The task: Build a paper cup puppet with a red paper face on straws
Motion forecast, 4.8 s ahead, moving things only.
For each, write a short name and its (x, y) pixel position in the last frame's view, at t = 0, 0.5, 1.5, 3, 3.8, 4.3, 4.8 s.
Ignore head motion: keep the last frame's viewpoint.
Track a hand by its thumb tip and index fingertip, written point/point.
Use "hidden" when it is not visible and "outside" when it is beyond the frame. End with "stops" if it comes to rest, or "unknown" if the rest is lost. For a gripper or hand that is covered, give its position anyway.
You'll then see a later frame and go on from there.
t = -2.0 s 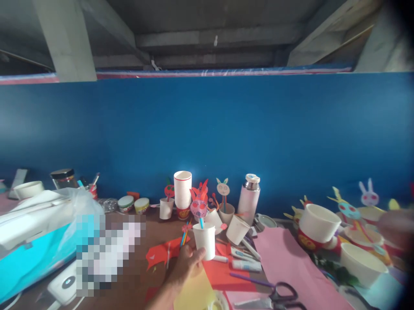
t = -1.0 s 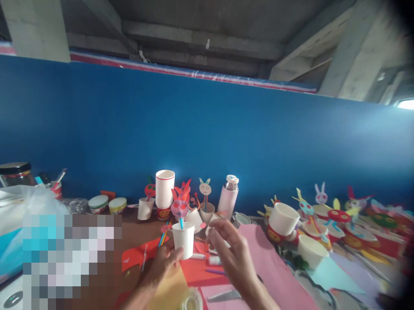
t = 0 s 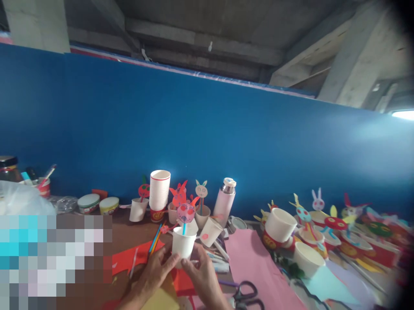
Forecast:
paper cup puppet with pink face and blue straw: (184, 240) (188, 240) (184, 239) (166, 227) (158, 223) (150, 220) (125, 211)
left hand: (182, 253)/(186, 246) (172, 243)/(176, 253) (180, 253)/(183, 249) (165, 241)/(166, 245) (158, 239)/(155, 235) (148, 230)/(149, 223) (125, 222)/(124, 216)
right hand: (184, 258)/(184, 245) (193, 252)/(188, 250) (188, 260)/(185, 247) (180, 278)/(181, 287) (175, 288)/(178, 296) (176, 287)/(175, 296) (176, 287)/(175, 296)

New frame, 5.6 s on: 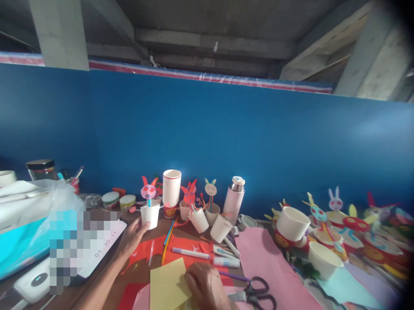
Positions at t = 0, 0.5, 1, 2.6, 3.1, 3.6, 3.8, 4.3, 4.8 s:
left hand: (149, 221)/(149, 218) (150, 223)/(151, 218) (149, 223)/(150, 219) (193, 252)/(188, 262) (189, 250)/(186, 260) (188, 256)/(183, 262) (187, 255)/(182, 261) (187, 252)/(183, 259) (189, 251)/(184, 259)
right hand: (190, 275)/(189, 282) (190, 275)/(189, 282) (190, 275)/(189, 284) (189, 273)/(192, 285) (190, 275)/(193, 287) (201, 223)/(196, 224) (199, 214)/(195, 212) (202, 213)/(200, 215) (199, 220)/(198, 223)

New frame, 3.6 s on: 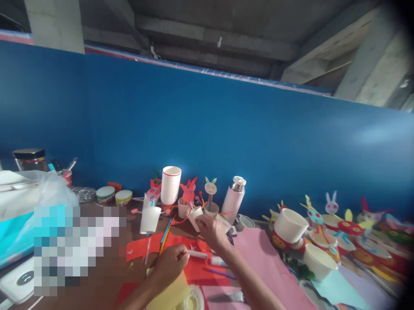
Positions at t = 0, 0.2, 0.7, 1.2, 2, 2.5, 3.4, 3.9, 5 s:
plain white paper cup: (224, 223) (224, 223) (224, 223) (224, 223) (224, 223) (224, 223) (224, 223) (219, 228) (185, 253)
left hand: (186, 255)/(181, 261) (185, 255)/(181, 261) (185, 252)/(181, 258) (187, 251)/(183, 258) (188, 251)/(186, 259) (188, 250)/(186, 260) (189, 251)/(186, 260) (190, 250)/(186, 259) (182, 251)/(183, 225)
right hand: (200, 222)/(196, 223) (198, 213)/(194, 211) (201, 212)/(199, 214) (199, 220)/(197, 222) (197, 218)/(195, 220) (201, 217)/(199, 219) (205, 218)/(203, 212) (228, 224)/(226, 223) (192, 249)/(188, 253)

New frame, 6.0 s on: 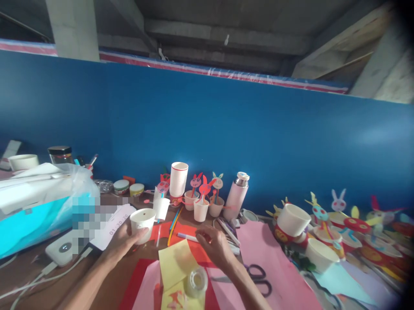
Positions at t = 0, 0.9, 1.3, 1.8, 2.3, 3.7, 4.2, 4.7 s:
plain white paper cup: (142, 226) (144, 239) stops
orange bendy straw: (173, 228) (173, 228) (173, 228) (165, 237) (163, 227) hidden hidden (186, 229)
blue straw: (173, 221) (173, 221) hidden hidden hidden (165, 253) (180, 248) (190, 260)
left hand: (147, 226)/(144, 218) (141, 226)/(140, 207) (138, 225)/(141, 219) (144, 228)/(147, 227) (147, 226)/(151, 227) unknown
right hand: (201, 235)/(197, 237) (179, 225)/(177, 227) (170, 227)/(168, 228) (170, 227)/(166, 229) (175, 227)/(172, 229) (173, 236)/(171, 240) (196, 247)/(192, 247) (206, 262)/(199, 263)

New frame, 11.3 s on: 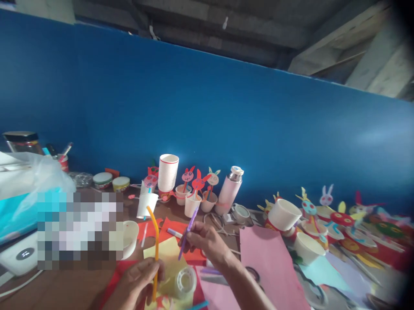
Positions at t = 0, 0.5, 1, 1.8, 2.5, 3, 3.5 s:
orange bendy straw: (157, 251) (160, 249) (168, 243) (154, 240) (154, 242) (154, 237) (158, 238)
blue straw: (199, 306) (199, 306) (199, 306) (199, 306) outside outside outside
purple straw: (189, 231) (167, 253) (170, 255) (159, 244) stops
left hand: (162, 262)/(162, 280) (165, 265)/(165, 285) (168, 270)/(160, 293) (159, 256)/(154, 272) (160, 259)/(155, 269) (160, 257)/(156, 276) (161, 259)/(159, 269)
right hand: (187, 233)/(186, 239) (163, 260)/(163, 265) (179, 237)/(180, 248) (194, 249)/(190, 258) (191, 303)/outside outside outside

